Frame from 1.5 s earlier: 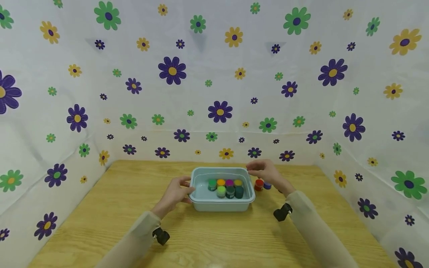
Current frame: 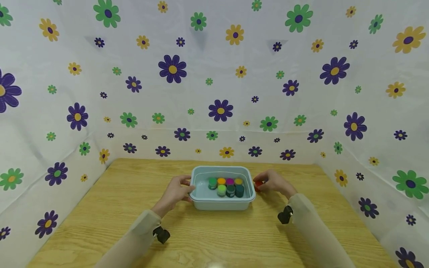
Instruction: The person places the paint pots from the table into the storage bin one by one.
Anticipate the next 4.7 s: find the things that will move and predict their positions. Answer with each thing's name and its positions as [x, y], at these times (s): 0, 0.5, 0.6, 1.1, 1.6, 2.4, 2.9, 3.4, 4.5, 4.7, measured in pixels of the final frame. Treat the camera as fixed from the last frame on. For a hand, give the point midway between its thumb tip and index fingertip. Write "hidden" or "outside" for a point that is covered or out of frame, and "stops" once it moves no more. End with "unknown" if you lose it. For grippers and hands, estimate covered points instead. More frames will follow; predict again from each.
red paint pot: [258, 185] [258, 187] [258, 187] [258, 181] [259, 170] [241, 173] [225, 182] [218, 182] [213, 190] [212, 190]
right hand: [255, 183] [255, 185] [255, 185] [255, 179] [255, 168] [237, 172] [222, 180] [215, 180] [212, 188] [212, 188]

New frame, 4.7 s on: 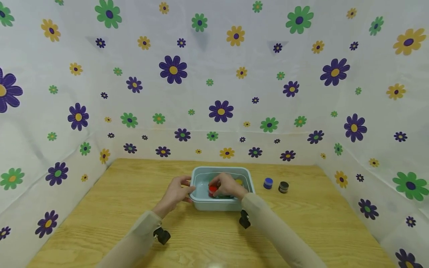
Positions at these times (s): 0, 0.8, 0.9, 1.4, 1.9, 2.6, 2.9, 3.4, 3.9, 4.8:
right hand: [212, 189] [213, 185] [215, 184] [224, 178] [239, 173] [261, 173] [264, 175] [264, 179] [261, 183] [256, 180]

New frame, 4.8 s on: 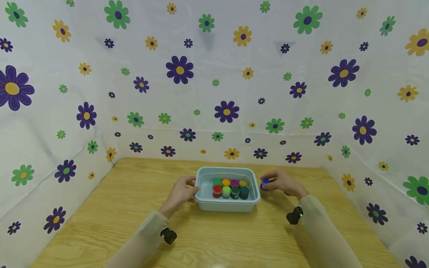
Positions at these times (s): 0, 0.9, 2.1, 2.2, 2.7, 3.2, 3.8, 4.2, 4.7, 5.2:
blue paint pot: [265, 184] [249, 173] [216, 179] [215, 179] [209, 181] stops
right hand: [261, 181] [245, 171] [214, 177] [212, 177] [207, 179] [209, 181] [208, 181] [209, 180] [216, 177] [220, 176]

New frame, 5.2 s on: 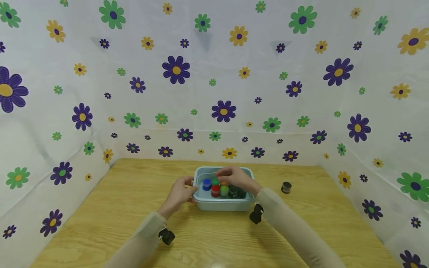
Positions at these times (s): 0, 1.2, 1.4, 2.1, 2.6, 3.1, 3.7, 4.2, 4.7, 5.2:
black paint pot: [286, 188] [286, 188] [286, 188] [286, 188] [286, 188] [286, 187] [283, 187] [276, 186] [263, 181] [247, 179]
right hand: [218, 176] [249, 170] [255, 171] [277, 175] [282, 180] [281, 183] [279, 184] [272, 183] [260, 180] [244, 177]

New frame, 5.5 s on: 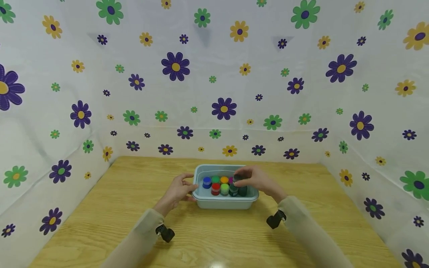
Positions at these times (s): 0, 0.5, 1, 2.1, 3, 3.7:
black paint pot: [239, 180] [227, 184] [214, 187] [208, 188] stops
right hand: [235, 178] [224, 182] [212, 185] [206, 185] [206, 185] [209, 182]

